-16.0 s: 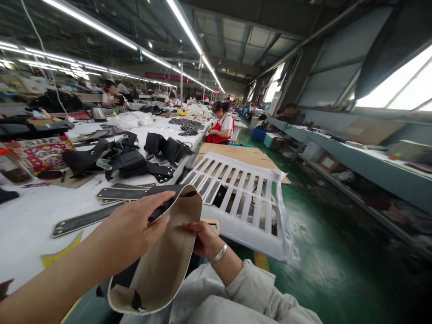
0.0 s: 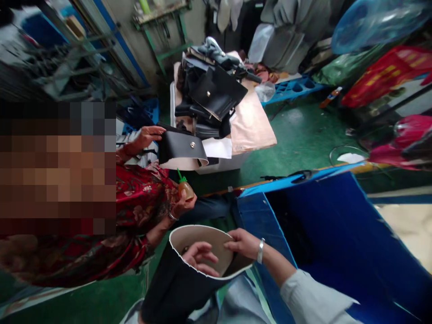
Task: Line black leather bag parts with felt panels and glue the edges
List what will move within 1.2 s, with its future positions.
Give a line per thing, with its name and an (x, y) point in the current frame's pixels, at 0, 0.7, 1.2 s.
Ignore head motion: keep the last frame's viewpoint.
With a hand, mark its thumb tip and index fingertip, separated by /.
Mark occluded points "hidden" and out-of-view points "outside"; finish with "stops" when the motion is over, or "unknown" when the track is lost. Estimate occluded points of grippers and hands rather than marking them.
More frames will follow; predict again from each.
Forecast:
left hand: (211, 275)/(209, 247) (195, 252)/(193, 236) unknown
right hand: (221, 244)/(220, 245) (221, 253)/(218, 251) (213, 251)/(212, 249)

